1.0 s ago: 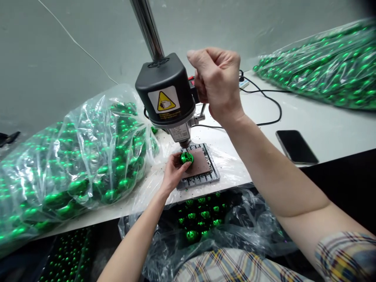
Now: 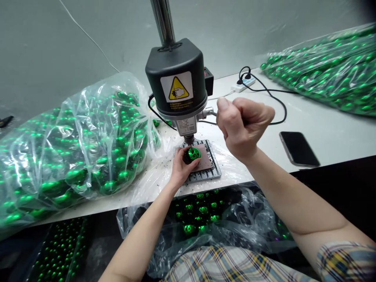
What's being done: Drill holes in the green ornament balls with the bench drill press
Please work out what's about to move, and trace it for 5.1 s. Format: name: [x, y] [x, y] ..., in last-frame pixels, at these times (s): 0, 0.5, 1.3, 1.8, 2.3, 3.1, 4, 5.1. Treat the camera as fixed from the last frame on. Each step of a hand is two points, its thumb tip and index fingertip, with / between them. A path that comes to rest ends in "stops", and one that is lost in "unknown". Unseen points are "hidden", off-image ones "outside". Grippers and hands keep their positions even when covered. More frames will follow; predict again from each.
drill press feed lever: [217, 114] [218, 125] [212, 101] [209, 95] [210, 97] [216, 99] [218, 109] [215, 102]
green ornament ball: [193, 155] [193, 156] [190, 223] hidden hidden hidden hidden hidden
green ornament ball: hidden hidden hidden hidden [158, 134] [185, 155] [193, 155] [190, 162]
left hand: [199, 159]/[192, 148] [199, 159]/[192, 148] [196, 210]/[192, 194] unknown
right hand: [219, 101]/[234, 132] [218, 133]/[238, 150] [202, 31]/[224, 78] [197, 38]/[224, 80] [201, 41]/[223, 80] [205, 39]/[227, 74] [217, 61]/[232, 106] [209, 28]/[225, 85]

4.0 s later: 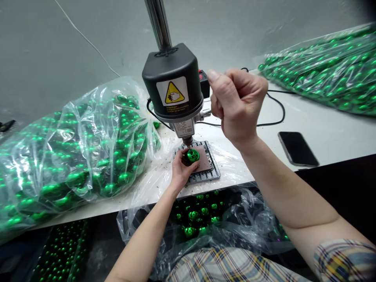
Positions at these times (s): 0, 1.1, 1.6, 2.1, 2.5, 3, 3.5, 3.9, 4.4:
drill press feed lever: [214, 112] [211, 105] [205, 103] [205, 103] [207, 102] [208, 104] [211, 104] [211, 103] [210, 108]
green ornament ball: hidden hidden hidden [146, 132] [159, 144] [159, 154] [184, 157] [189, 155] [192, 156]
left hand: [199, 161]/[190, 149] [197, 168]/[187, 159] [167, 144]/[170, 141] [159, 131]/[155, 128] [161, 150]/[163, 140] [154, 148]/[164, 151] [187, 159]/[179, 151] [193, 157]/[185, 150] [198, 161]/[190, 150]
right hand: [210, 66]/[227, 109] [202, 36]/[220, 88] [199, 53]/[216, 89] [201, 57]/[214, 91] [201, 53]/[216, 90] [202, 51]/[219, 90] [204, 28]/[221, 84] [196, 29]/[223, 87] [203, 46]/[223, 93]

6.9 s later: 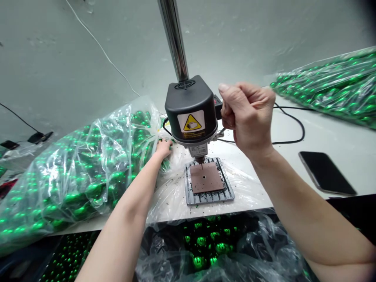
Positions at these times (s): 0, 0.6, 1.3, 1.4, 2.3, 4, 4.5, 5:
green ornament ball: hidden [175, 173] [195, 176] [199, 175] [207, 177] hidden hidden hidden
green ornament ball: [176, 141] [176, 141] [176, 141] [176, 141] [176, 141] hidden hidden [177, 156]

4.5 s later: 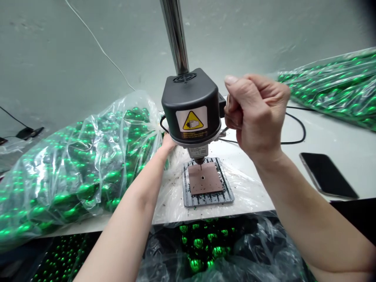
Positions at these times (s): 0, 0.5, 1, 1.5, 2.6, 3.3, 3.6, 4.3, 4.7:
drill press feed lever: [227, 127] [229, 130] [229, 133] [231, 133] [234, 132] [234, 147] [235, 150] [230, 131] [229, 130]
green ornament ball: hidden [175, 156] [166, 161] [176, 181] [206, 177] [205, 177] [205, 177] [213, 252] hidden
right hand: [224, 74]/[237, 115] [228, 74]/[237, 114] [223, 81]/[238, 116] [234, 67]/[237, 111] [228, 76]/[244, 113] [239, 138]/[254, 163] [238, 154]/[253, 175] [223, 68]/[236, 109] [225, 69]/[235, 109]

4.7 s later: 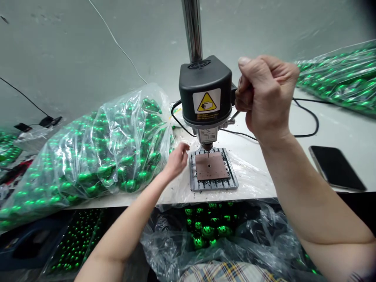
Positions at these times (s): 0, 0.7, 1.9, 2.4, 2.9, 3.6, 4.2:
drill press feed lever: [239, 111] [240, 110] [243, 111] [244, 113] [242, 125] [241, 133] [240, 115]
green ornament ball: hidden hidden [205, 160] [210, 161] [211, 160] [211, 161] [219, 217]
right hand: [239, 51]/[245, 91] [239, 57]/[242, 93] [234, 55]/[250, 92] [245, 41]/[249, 91] [248, 106]/[255, 136] [238, 148]/[253, 166] [240, 57]/[245, 94]

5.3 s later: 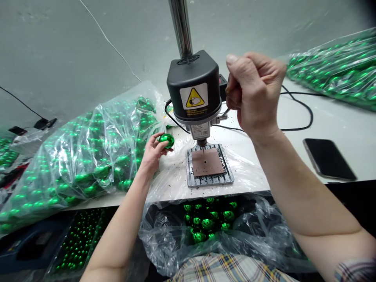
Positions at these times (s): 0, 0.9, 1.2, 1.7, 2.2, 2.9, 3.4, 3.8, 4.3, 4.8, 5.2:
drill press feed lever: [228, 109] [232, 110] [232, 109] [235, 108] [233, 108] [232, 124] [233, 111] [229, 108] [231, 107] stops
green ornament ball: [166, 141] [188, 157] [189, 158] [200, 156] [206, 157] [206, 157] [205, 160] [205, 233] hidden hidden hidden
green ornament ball: hidden [170, 144] [170, 144] [170, 144] [170, 144] [170, 144] [170, 144] [170, 144] [173, 137] [196, 152] [202, 157]
left hand: [170, 143]/[166, 134] [192, 159]/[189, 152] [188, 154]/[190, 154] [203, 156]/[195, 150] [211, 163]/[204, 152] [212, 163]/[205, 151] [211, 167]/[203, 156] [187, 162]/[189, 160] [175, 137]/[173, 132] [198, 155]/[193, 145] [206, 163]/[201, 149]
right hand: [232, 51]/[233, 92] [225, 49]/[239, 93] [227, 50]/[239, 93] [227, 46]/[238, 91] [227, 55]/[240, 93] [235, 125]/[247, 147] [234, 61]/[239, 102] [225, 54]/[234, 89] [223, 53]/[234, 89] [227, 38]/[236, 87] [225, 43]/[237, 86]

